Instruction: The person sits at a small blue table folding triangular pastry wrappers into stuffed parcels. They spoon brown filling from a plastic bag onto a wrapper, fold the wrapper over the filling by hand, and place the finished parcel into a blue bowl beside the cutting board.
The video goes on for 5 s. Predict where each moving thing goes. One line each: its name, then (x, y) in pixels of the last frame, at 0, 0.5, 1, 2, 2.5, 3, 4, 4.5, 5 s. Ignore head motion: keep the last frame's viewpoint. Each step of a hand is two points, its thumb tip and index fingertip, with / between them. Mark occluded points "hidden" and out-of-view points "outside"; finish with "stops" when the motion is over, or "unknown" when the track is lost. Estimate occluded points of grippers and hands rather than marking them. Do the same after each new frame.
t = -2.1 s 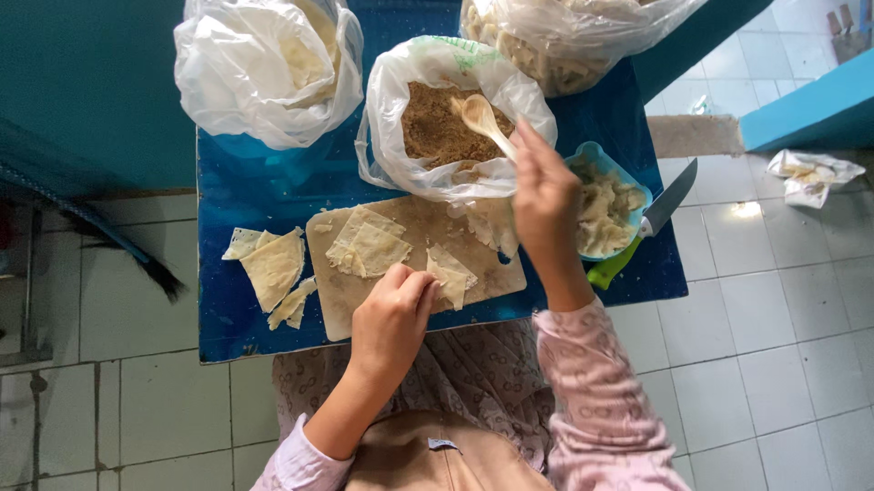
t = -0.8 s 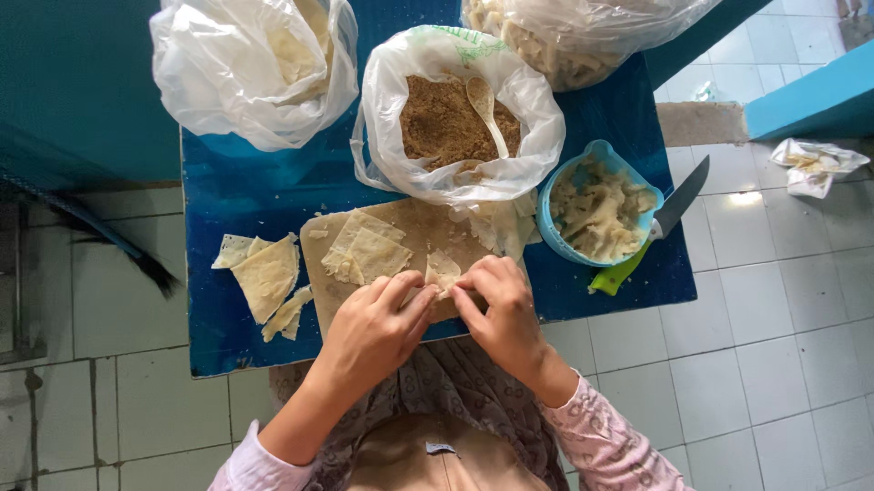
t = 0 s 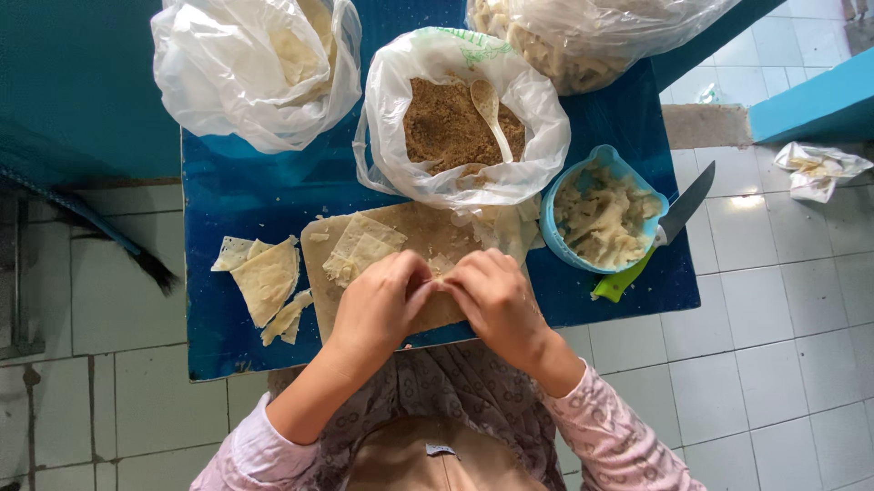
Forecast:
pastry wrapper: (440, 274) (442, 280) (445, 273) (434, 257) (428, 249) hidden hidden hidden hidden
pastry wrapper: hidden hidden hidden hidden hidden hidden (259, 257) (250, 271) (225, 283)
triangular pastry wrapper stack: (266, 280) (266, 280) (266, 280) (266, 280) (266, 280) (266, 280) (241, 253) (264, 251) (255, 258)
left hand: (433, 286)/(424, 280) (422, 295)/(425, 276) (431, 266)/(427, 263) (410, 292)/(422, 241) (277, 298)/(240, 251) (283, 285)/(257, 261) (232, 284)/(226, 280) (230, 278)/(237, 272) (192, 291)/(205, 280)
right hand: (449, 287)/(453, 280) (454, 286)/(456, 278) (458, 275)/(455, 266) (457, 282)/(446, 250) (440, 254)/(435, 227) outside (264, 259)/(264, 249) (287, 188)/(288, 176) (292, 271)/(265, 254)

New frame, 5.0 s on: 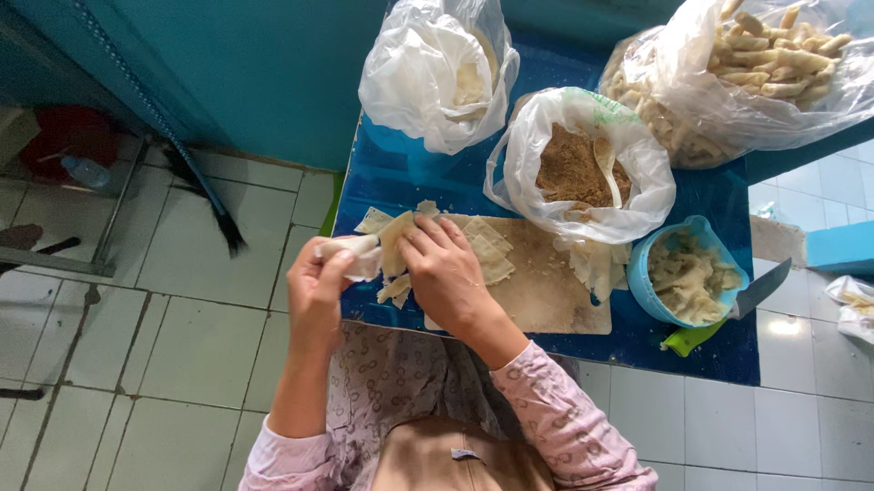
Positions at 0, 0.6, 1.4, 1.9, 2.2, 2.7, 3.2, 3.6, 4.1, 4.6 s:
pastry wrapper: (356, 256) (471, 275) (523, 301) (531, 298) (539, 308) stops
torn strip of pastry: (395, 289) (395, 289) (395, 289) (395, 289) (400, 291) (407, 278) (541, 327) stops
left hand: (346, 253)/(355, 248) (457, 301)/(450, 271) (515, 307)/(511, 283) (394, 295)/(388, 288) (388, 298)/(379, 291) (396, 288)/(396, 280) (522, 326)/(519, 317) (518, 329)/(513, 326) (519, 324)/(500, 309) (521, 319)/(504, 300)
right hand: (417, 260)/(402, 241) (503, 279)/(477, 259) (547, 309)/(553, 303) (553, 295)/(553, 280) (423, 282)/(420, 273) (426, 269)/(422, 263) (563, 329)/(567, 325) (615, 335)/(620, 323) (666, 340)/(678, 332) (621, 337)/(614, 309)

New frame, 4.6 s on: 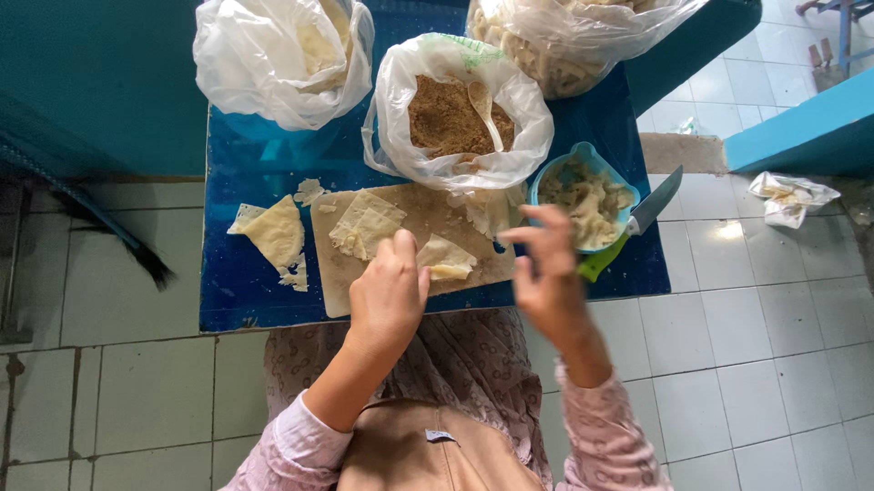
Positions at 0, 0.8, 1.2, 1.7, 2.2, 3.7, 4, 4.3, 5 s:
small plastic spoon: (485, 112) (485, 112) (483, 103) (485, 107) (457, 132) (467, 255) (462, 137) (452, 131) (452, 131)
left hand: (428, 271)/(407, 255) (426, 266)/(408, 267) (425, 264)/(413, 250) (426, 265)/(413, 263) (424, 262)/(418, 257) (424, 262)/(421, 259) (435, 265)/(434, 257) (433, 266)/(427, 261) (436, 267)/(432, 250)
right hand: (523, 263)/(507, 238) (482, 228)/(449, 201) (490, 131)/(511, 127) (507, 129)/(509, 126) (490, 130)/(485, 128) (489, 298)/(489, 284) (483, 168)/(489, 158) (465, 252)/(475, 249) (446, 259)/(452, 246)

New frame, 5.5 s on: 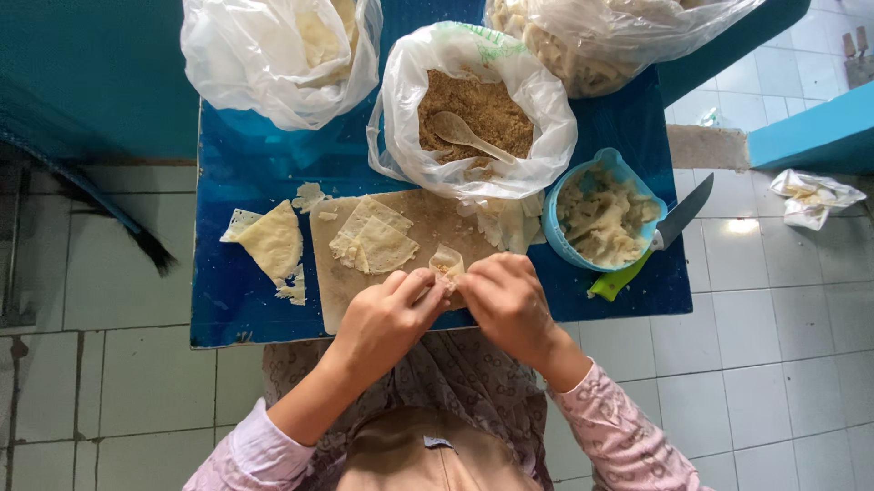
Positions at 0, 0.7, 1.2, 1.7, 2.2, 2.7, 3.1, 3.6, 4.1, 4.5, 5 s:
pastry wrapper: (447, 267) (446, 264) (443, 287) (441, 284) (441, 276) (435, 272) (430, 269) (426, 258) hidden hidden hidden
left hand: (432, 307)/(441, 280) (422, 299)/(434, 277) (433, 296)/(425, 291) (429, 300)/(424, 291) (431, 293)/(427, 281) (418, 301)/(422, 259) (391, 280)/(400, 226) (206, 284)/(132, 251) (178, 287)/(105, 258) (230, 272)/(213, 250) (246, 239)/(219, 204)
right hand: (466, 290)/(462, 277) (456, 284)/(458, 275) (455, 298)/(457, 293) (452, 298)/(452, 286) (451, 287)/(450, 277) (457, 294)/(444, 252) (447, 277)/(440, 255) (440, 259)/(438, 242) outside (400, 249)/(397, 237) (338, 217)/(333, 206)

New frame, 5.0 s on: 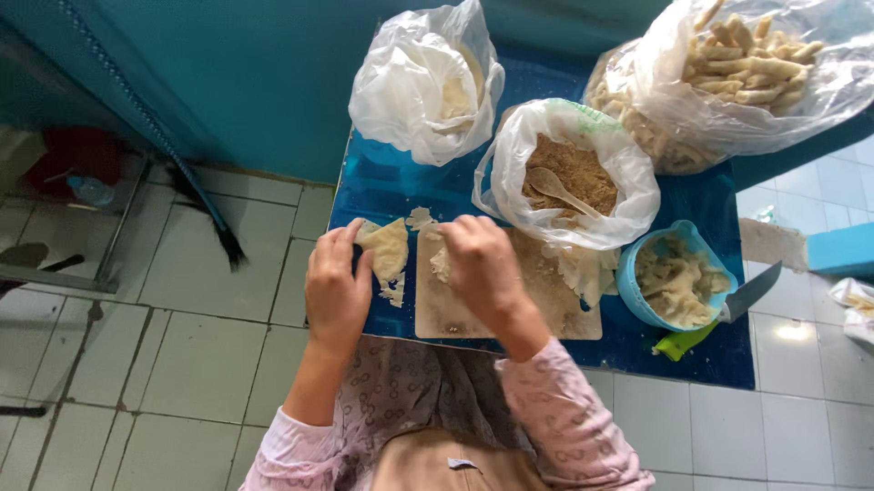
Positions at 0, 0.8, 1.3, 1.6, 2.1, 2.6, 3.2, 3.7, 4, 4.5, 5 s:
triangular pastry wrapper stack: (386, 247) (392, 256) (395, 268) (435, 269) (468, 302) (502, 363) (508, 372) (432, 316) (383, 264) (467, 375) (479, 350)
pastry wrapper: hidden hidden hidden hidden hidden hidden hidden (521, 351) (529, 350) (530, 341) (540, 299)
left hand: (368, 251)/(357, 219) (379, 252)/(374, 245) (366, 240)/(366, 228) (399, 241)/(400, 227) (447, 318)/(459, 306) (498, 378)/(504, 362) (503, 386)/(511, 373) (409, 316)/(421, 312) (369, 254)/(370, 244) (484, 346)/(490, 346) (457, 338)/(470, 306)
right hand: (447, 246)/(444, 236) (508, 302)/(508, 291) (404, 261)/(403, 247) (459, 256)/(452, 248) (467, 336)/(480, 323) (514, 376)/(516, 370) (528, 391)/(520, 386) (563, 367)/(558, 361) (567, 363)/(556, 347) (552, 343)/(544, 315) (527, 342)/(539, 319)

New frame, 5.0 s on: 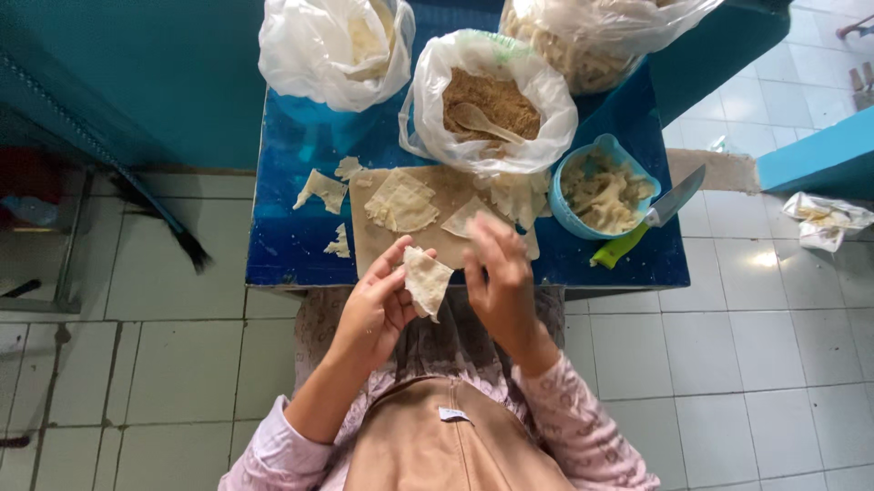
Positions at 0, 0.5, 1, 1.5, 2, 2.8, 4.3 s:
triangular pastry wrapper stack: (426, 281) (423, 268) (438, 262) (455, 262) (445, 300) (413, 283) (390, 200)
pastry wrapper: hidden hidden hidden (338, 256) (323, 222) stops
left hand: (399, 268)/(410, 239) (414, 280)/(408, 256) (424, 282)/(423, 270) (315, 241)/(319, 239) (416, 274)/(413, 243) (403, 293)/(392, 268) (313, 161)/(307, 152)
right hand: (460, 255)/(465, 229) (435, 272)/(429, 267) (443, 274)/(445, 265) (473, 265)/(469, 249) (462, 289)/(454, 264) (409, 296)/(411, 286) (421, 205)/(421, 191)

